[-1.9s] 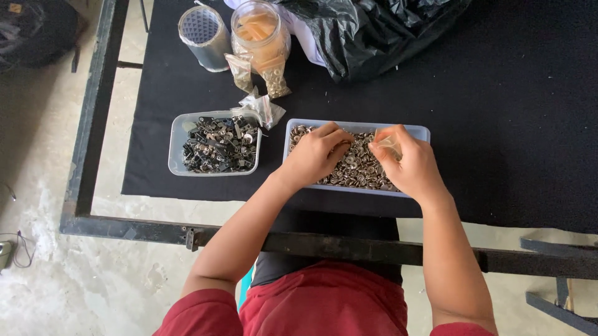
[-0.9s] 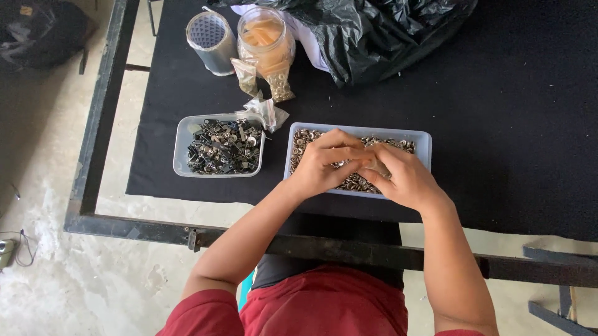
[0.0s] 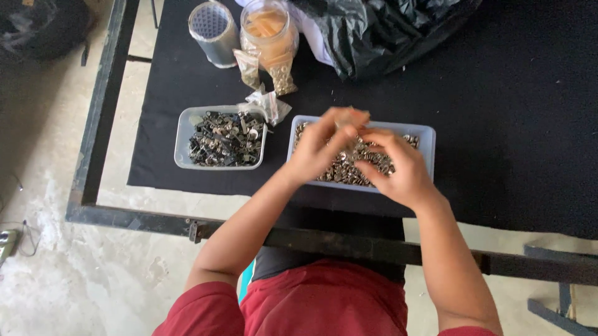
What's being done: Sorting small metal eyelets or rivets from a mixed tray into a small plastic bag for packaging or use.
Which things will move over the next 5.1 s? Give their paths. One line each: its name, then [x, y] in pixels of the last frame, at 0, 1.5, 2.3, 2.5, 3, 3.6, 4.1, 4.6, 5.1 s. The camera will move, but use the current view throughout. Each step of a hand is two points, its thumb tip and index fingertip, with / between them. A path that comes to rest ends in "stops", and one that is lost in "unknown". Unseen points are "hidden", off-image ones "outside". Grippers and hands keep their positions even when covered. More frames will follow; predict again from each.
small clear plastic bag: [347, 131] [298, 106] [302, 109] [305, 110] [312, 115] [314, 118] [340, 133] [352, 141] [355, 146]
left hand: [353, 126]/[362, 114] [300, 107]/[307, 117] [304, 112]/[309, 119] [305, 114]/[309, 120] [316, 120]/[311, 128] [320, 122]/[313, 126] [350, 141]/[342, 140] [364, 151]/[357, 138] [368, 164]/[360, 140]
right hand: [353, 162]/[362, 143] [337, 152]/[337, 152] [324, 161]/[320, 160] [343, 158]/[337, 156] [320, 143]/[319, 144] [314, 144]/[317, 145] [371, 142]/[367, 138] [378, 141]/[379, 126] [370, 141]/[368, 137]

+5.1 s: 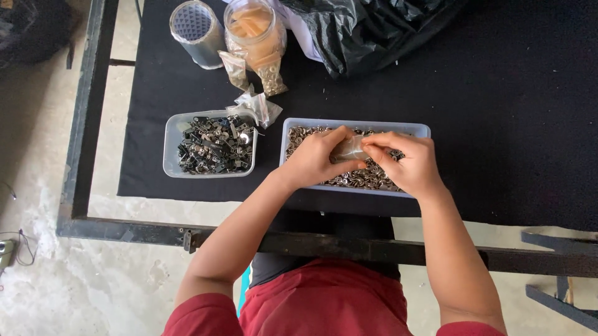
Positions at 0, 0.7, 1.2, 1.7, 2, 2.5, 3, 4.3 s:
small clear plastic bag: [349, 149] [350, 144] [339, 128] [343, 132] [345, 135] [345, 137] [346, 144] [340, 133]
left hand: [364, 168]/[355, 143] [363, 162]/[352, 138] [347, 137]/[347, 124] [352, 141]/[351, 128] [354, 143]/[350, 130] [354, 146]/[348, 132] [358, 156]/[352, 139] [350, 143]/[352, 126]
right hand: [365, 145]/[362, 141] [372, 142]/[374, 138] [365, 139]/[367, 137] [350, 152]/[353, 149] [352, 152]/[351, 152] [372, 141]/[368, 137] [376, 136]/[371, 132] [382, 135]/[381, 132]

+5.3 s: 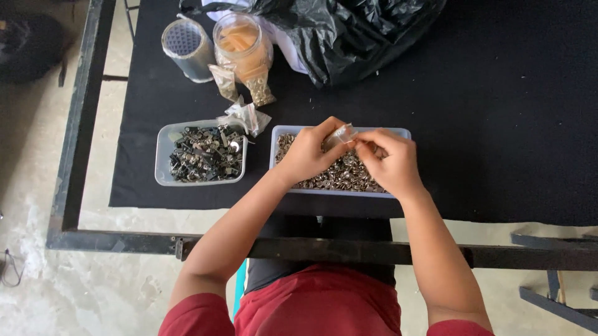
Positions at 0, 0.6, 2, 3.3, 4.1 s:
small clear plastic bag: [339, 137] [342, 150] [403, 146] [379, 142] [393, 131]
left hand: [349, 143]/[348, 137] [354, 157]/[355, 140] [366, 173]/[365, 147] [352, 165]/[356, 156] [363, 162]/[376, 157]
right hand: [357, 142]/[354, 140] [355, 142]/[351, 139] [408, 135]/[393, 133] [361, 144]/[371, 152] [378, 134]/[379, 142]

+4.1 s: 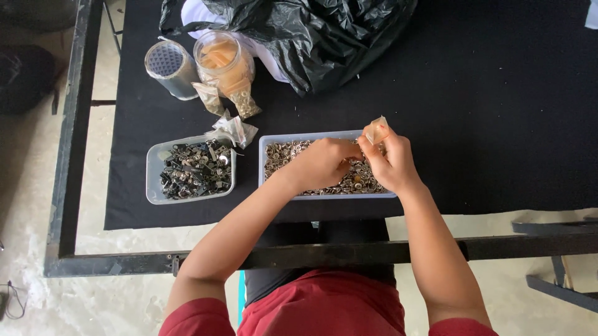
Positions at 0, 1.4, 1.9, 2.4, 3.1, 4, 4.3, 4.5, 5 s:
small clear plastic bag: [377, 132] [352, 159] [344, 169] [355, 161] [340, 175] [354, 163] [354, 166] [347, 170] [345, 154]
left hand: [351, 165]/[363, 158] [312, 162]/[321, 146] [315, 171]/[320, 157] [322, 162]/[327, 150] [324, 165]/[323, 150] [310, 160]/[317, 152] [315, 167]/[324, 151] [317, 167]/[325, 149] [320, 158]/[324, 140]
right hand: [362, 136]/[364, 144] [335, 162]/[353, 169] [342, 173]/[357, 173] [336, 161]/[340, 167] [331, 190]/[331, 171] [339, 162]/[340, 160] [333, 168]/[333, 156] [333, 174]/[340, 173] [336, 165]/[342, 146]

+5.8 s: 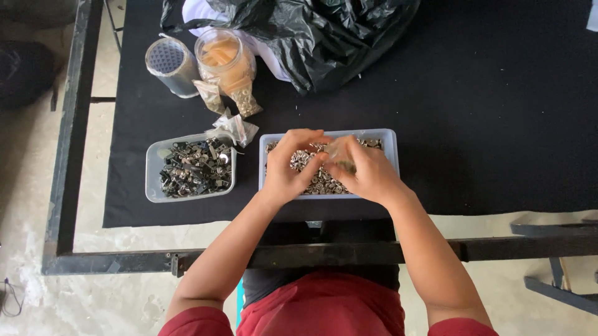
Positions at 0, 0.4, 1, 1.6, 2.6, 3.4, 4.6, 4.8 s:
small clear plastic bag: [339, 154] [331, 150] [306, 136] [311, 139] [315, 150] [318, 166] [316, 163] [315, 155]
left hand: [329, 153]/[325, 135] [335, 158]/[327, 140] [314, 143]/[310, 124] [319, 147]/[317, 124] [332, 163]/[324, 141] [333, 161]/[332, 161] [329, 161]/[330, 158] [330, 163]/[327, 145]
right hand: [321, 165]/[335, 154] [328, 166]/[336, 146] [323, 172]/[325, 161] [325, 169]/[327, 164] [340, 153]/[335, 137] [335, 158]/[332, 154] [336, 157]/[332, 165] [342, 155]/[339, 155]

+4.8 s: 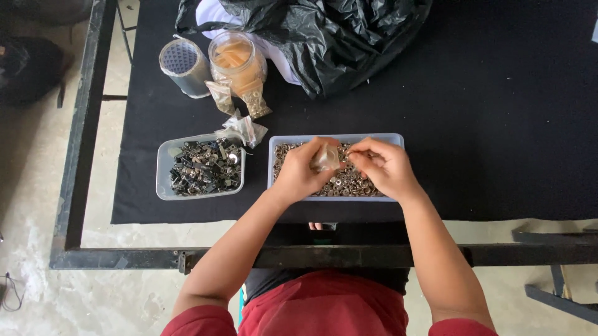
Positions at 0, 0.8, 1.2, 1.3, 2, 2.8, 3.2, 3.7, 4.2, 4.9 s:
small clear plastic bag: [325, 158] [330, 161] [320, 146] [321, 148] [321, 151] [325, 160] [327, 164] [328, 166] [331, 170] [322, 154]
left hand: [340, 167]/[337, 149] [345, 172]/[342, 151] [336, 157]/[323, 144] [334, 158]/[319, 146] [334, 161]/[320, 153] [339, 180]/[327, 155] [337, 174]/[332, 157] [335, 175]/[331, 158] [335, 180]/[336, 160] [333, 164]/[325, 155]
right hand: [352, 158]/[348, 159] [346, 156]/[336, 150] [328, 170]/[337, 159] [332, 178]/[337, 162] [340, 161]/[343, 156] [345, 160]/[342, 154] [342, 162]/[338, 151] [346, 162]/[347, 154] [341, 164]/[344, 163] [339, 166]/[337, 156]

